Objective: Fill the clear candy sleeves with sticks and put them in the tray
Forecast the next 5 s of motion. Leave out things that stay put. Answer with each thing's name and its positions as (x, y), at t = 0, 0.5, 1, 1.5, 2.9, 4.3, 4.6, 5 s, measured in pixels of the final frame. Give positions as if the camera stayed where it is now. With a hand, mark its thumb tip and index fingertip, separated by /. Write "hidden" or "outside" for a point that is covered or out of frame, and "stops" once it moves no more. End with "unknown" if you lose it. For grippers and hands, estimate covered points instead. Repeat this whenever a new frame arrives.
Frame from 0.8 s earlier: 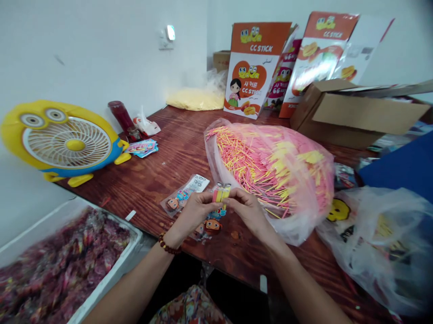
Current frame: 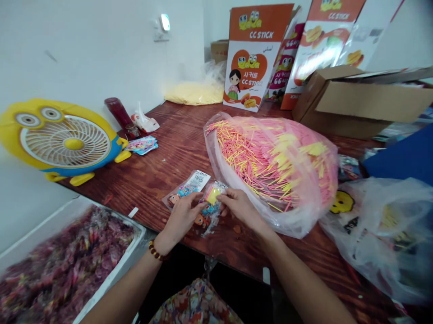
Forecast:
clear cartoon candy sleeve: (185, 190) (185, 190) (185, 190) (185, 190) (185, 188) (222, 210) stops
bunch of pink and yellow sticks: hidden hidden hidden hidden hidden (266, 177) (257, 182) (251, 185)
left hand: (207, 205)/(207, 199) (206, 202)/(204, 193) (208, 208)/(210, 196) (206, 205)/(206, 193) (187, 177)/(185, 180) (230, 200)/(224, 210) (231, 198)/(229, 209) (231, 196)/(233, 204)
right hand: (217, 198)/(220, 206) (260, 181)/(259, 186) (269, 172)/(265, 171) (267, 171)/(263, 170) (270, 180)/(269, 182) (265, 173)/(260, 169) (256, 174)/(254, 173) (247, 183)/(240, 182)

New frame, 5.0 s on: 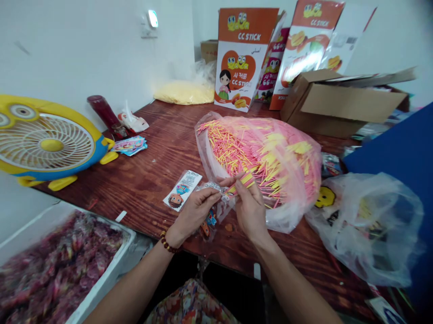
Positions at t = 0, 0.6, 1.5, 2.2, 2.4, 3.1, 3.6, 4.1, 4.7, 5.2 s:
clear cartoon candy sleeve: (214, 212) (217, 211) (205, 215) (196, 227) (198, 207) (200, 205) hidden hidden hidden hidden
stack of filled candy sleeves: (208, 227) (208, 227) (208, 227) (208, 227) (208, 227) (198, 207) (193, 207) (186, 208) (186, 213) (179, 209)
bunch of pink and yellow sticks: (240, 183) (222, 202) (208, 202) (199, 215) (200, 194) hidden hidden hidden hidden hidden
left hand: (221, 195)/(223, 202) (224, 193)/(225, 194) (215, 209)/(213, 209) (197, 219)/(200, 212) (196, 203)/(192, 192) (198, 204)/(198, 191) (196, 212)/(194, 194) (187, 213)/(183, 192) (178, 204)/(185, 193) (152, 208)/(172, 212)
right hand: (236, 181)/(229, 180) (231, 198)/(226, 183) (216, 202)/(222, 206) (204, 210)/(205, 216) (204, 191)/(206, 198) (204, 195)/(208, 194) (200, 210)/(204, 198) (199, 214)/(198, 193) (206, 221)/(197, 203) (199, 217)/(191, 198)

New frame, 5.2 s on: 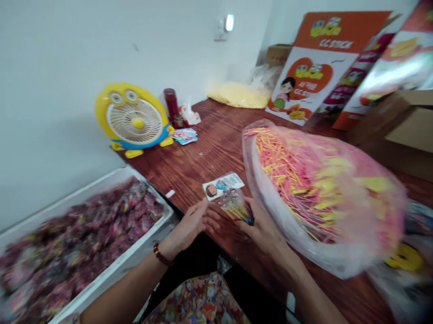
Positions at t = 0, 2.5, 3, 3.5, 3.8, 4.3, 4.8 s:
stack of filled candy sleeves: (235, 207) (132, 179) (132, 180) (131, 181) (134, 182) (130, 183) hidden
left hand: (209, 198)/(220, 206) (133, 172)/(134, 174) unknown
right hand: (245, 220)/(240, 200) (167, 200)/(163, 202) (167, 200)/(163, 202) (168, 201)/(163, 202) (168, 202)/(163, 202) (178, 204)/(172, 201) (244, 227)/(236, 224)

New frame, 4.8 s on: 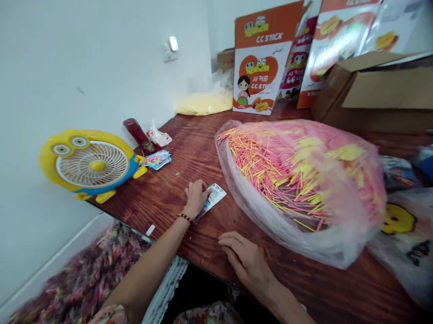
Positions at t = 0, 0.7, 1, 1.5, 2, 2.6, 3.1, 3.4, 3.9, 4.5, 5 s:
clear cartoon candy sleeve: (208, 199) (227, 242) (233, 255) (245, 261) (243, 256) (242, 262) (242, 263) (243, 265) stops
left hand: (209, 189)/(206, 190) (240, 225)/(236, 228) (244, 233)/(239, 241) (252, 241)/(247, 254) (250, 238)/(246, 248) (248, 243)/(245, 253) (248, 245)/(245, 254) (249, 246)/(247, 255) stops
right hand: (227, 248)/(217, 247) (245, 218)/(243, 222) (251, 230)/(249, 234) (318, 196)/(314, 199) (319, 194)/(317, 194) (317, 195)/(312, 194) (311, 193)/(308, 196) (306, 189)/(304, 191) (306, 187)/(308, 193) (304, 203)/(297, 204) (299, 190)/(299, 194)

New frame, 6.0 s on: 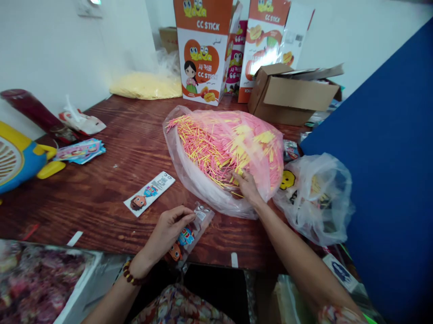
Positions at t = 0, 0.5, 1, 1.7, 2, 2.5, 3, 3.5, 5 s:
clear cartoon candy sleeve: (189, 234) (190, 229) (193, 218) (193, 203) (185, 198) (175, 193) (176, 191) (180, 195) (189, 196)
bunch of pink and yellow sticks: (241, 167) (234, 171) (217, 176) (196, 186) (185, 184) (176, 181) (180, 182) (183, 183) (193, 188)
left hand: (194, 215)/(195, 223) (194, 210)/(196, 216) (197, 199)/(199, 204) (195, 189)/(197, 191) (184, 183)/(190, 186) (171, 178)/(179, 180) (174, 178)/(181, 181) (186, 190)/(188, 188) (191, 196)/(191, 193)
right hand: (232, 172)/(231, 175) (229, 165)/(229, 165) (215, 170)/(213, 168) (197, 172)/(186, 171) (188, 166)/(178, 166) (183, 155)/(172, 156) (194, 173)/(196, 174) (188, 178)/(194, 186) (201, 181)/(205, 187)

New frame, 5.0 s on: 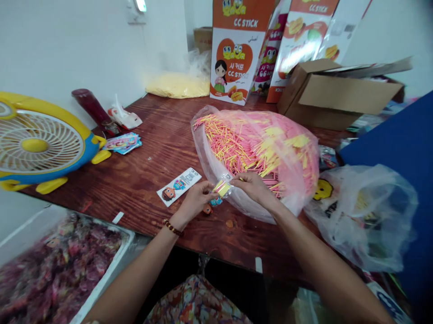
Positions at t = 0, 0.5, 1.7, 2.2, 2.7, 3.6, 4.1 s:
clear cartoon candy sleeve: (179, 185) (179, 185) (182, 180) (181, 186) (178, 183) (189, 189) (191, 191)
left hand: (220, 194)/(219, 191) (216, 198)/(217, 184) (187, 179)/(182, 175) (182, 174)/(182, 178) (178, 170)/(177, 171) (192, 175)/(186, 174) (194, 179)/(188, 180)
right hand: (231, 180)/(233, 186) (256, 172)/(254, 172) (269, 162)/(269, 167) (260, 163)/(265, 169) (264, 169)/(264, 169) (262, 175)/(260, 176) (253, 186)/(249, 183)

